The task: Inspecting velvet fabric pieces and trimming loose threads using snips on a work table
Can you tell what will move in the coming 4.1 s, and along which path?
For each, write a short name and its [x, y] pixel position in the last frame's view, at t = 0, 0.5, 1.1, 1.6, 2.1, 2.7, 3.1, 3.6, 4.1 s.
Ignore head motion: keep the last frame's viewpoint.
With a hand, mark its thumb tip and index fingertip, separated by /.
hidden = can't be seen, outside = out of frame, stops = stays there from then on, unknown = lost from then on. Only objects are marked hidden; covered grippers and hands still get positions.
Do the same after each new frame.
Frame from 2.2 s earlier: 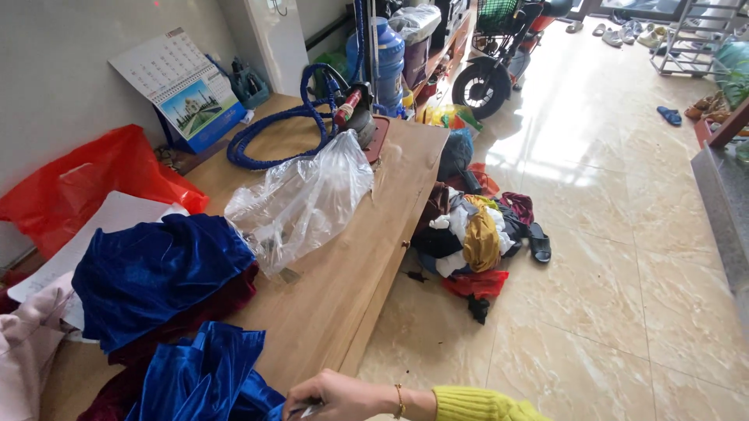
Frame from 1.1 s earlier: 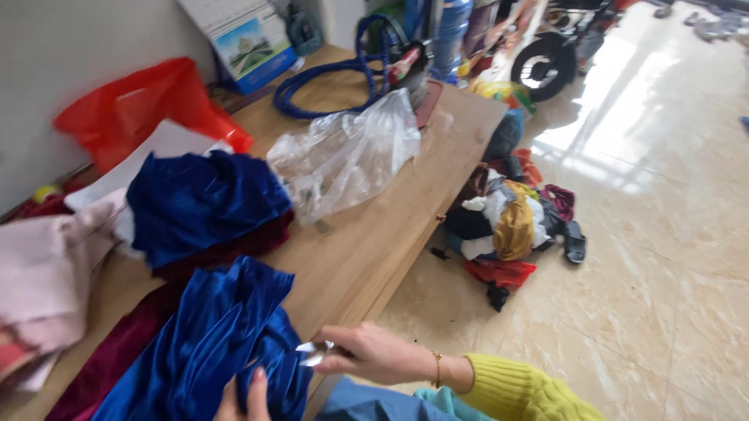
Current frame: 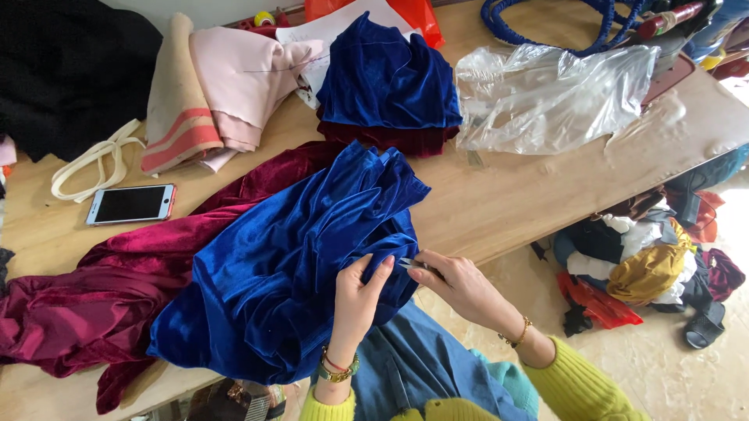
metal thread snips: [417, 265] [420, 270] [424, 275] [420, 275] [433, 263] [429, 252] [432, 248] [432, 256] [432, 265]
left hand: [391, 258]/[390, 279] [398, 264]/[397, 275] [407, 268]/[403, 287] [402, 267]/[402, 279] [397, 270]/[399, 262] [398, 264]/[405, 274] [396, 267]/[397, 276] [396, 262]/[401, 283] [398, 288]/[393, 299]
right hand: [411, 272]/[421, 279] [416, 273]/[421, 285] [421, 275]/[425, 297] [418, 273]/[426, 295] [422, 268]/[415, 268] [406, 260]/[406, 262] [409, 251]/[404, 246] [411, 262]/[408, 263] [418, 265]/[402, 255]

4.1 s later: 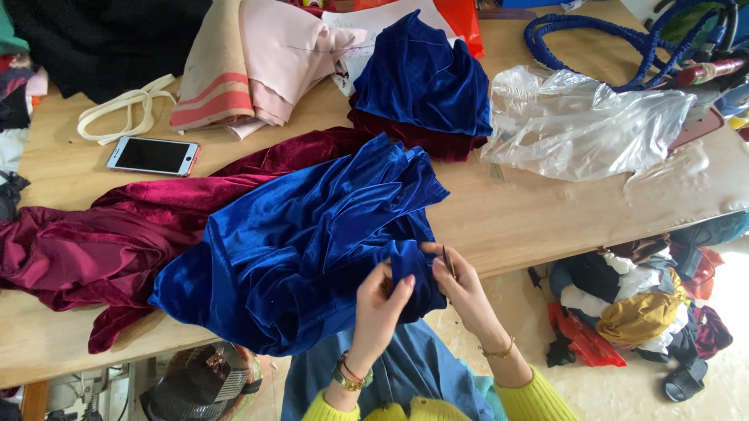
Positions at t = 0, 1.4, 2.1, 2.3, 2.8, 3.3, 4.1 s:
metal thread snips: [448, 263] [455, 237] [427, 269] [427, 266] [427, 264] [412, 288] [417, 283]
left hand: [413, 278]/[407, 288] [386, 278]/[368, 265] [392, 272]/[392, 255] [385, 271]/[390, 264] [380, 275]/[378, 262] [387, 276]/[386, 266] [386, 272]/[386, 258]
right hand: [435, 260]/[419, 248] [439, 240]/[435, 249] [406, 267]/[407, 276] [405, 265]/[408, 274] [408, 261]/[407, 243] [409, 267]/[406, 274] [414, 288]/[419, 297]

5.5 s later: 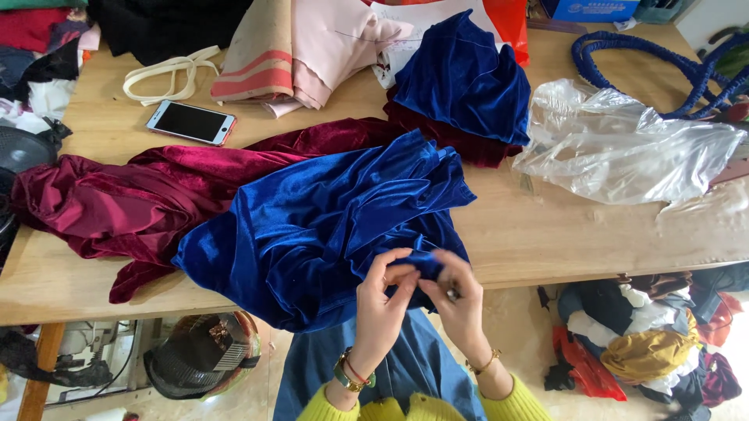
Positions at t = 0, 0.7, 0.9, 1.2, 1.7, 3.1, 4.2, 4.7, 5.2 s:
metal thread snips: [451, 290] [457, 275] [455, 274] [455, 271] [452, 302] [434, 298] [431, 290] [429, 285] [430, 282]
left hand: [416, 274]/[411, 253] [424, 277]/[427, 259] [418, 274]/[422, 251] [415, 276]/[417, 255] [409, 271]/[412, 262] [411, 272]/[415, 259] [410, 278]/[420, 262] [412, 279]/[421, 263] [412, 270]/[411, 272]
right hand: [427, 276]/[431, 256] [441, 268]/[434, 266] [438, 266]/[435, 274] [436, 265]/[433, 271] [458, 289]/[434, 284] [440, 281]/[418, 305] [433, 283]/[432, 310] [430, 285]/[442, 311] [430, 282]/[446, 307]

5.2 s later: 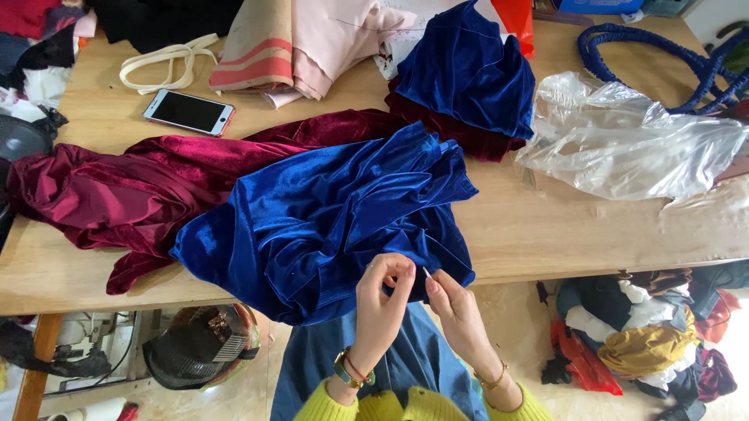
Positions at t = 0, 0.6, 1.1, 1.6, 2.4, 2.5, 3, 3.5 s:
metal thread snips: [429, 278] [456, 282] [449, 289] [467, 277] [436, 308] [434, 306] [428, 295] [428, 289]
left hand: [411, 266]/[410, 269] [396, 285]/[376, 259] [405, 278]/[396, 274] [409, 282]/[392, 298] [407, 267]/[401, 275] [406, 267]/[401, 276] [407, 268]/[411, 269] [411, 270]/[415, 274]
right hand: [430, 278]/[445, 303] [463, 275]/[440, 288] [431, 280]/[430, 275] [444, 270]/[442, 267] [443, 289]/[422, 305] [436, 286]/[417, 309] [433, 283]/[414, 306] [433, 281]/[425, 307]

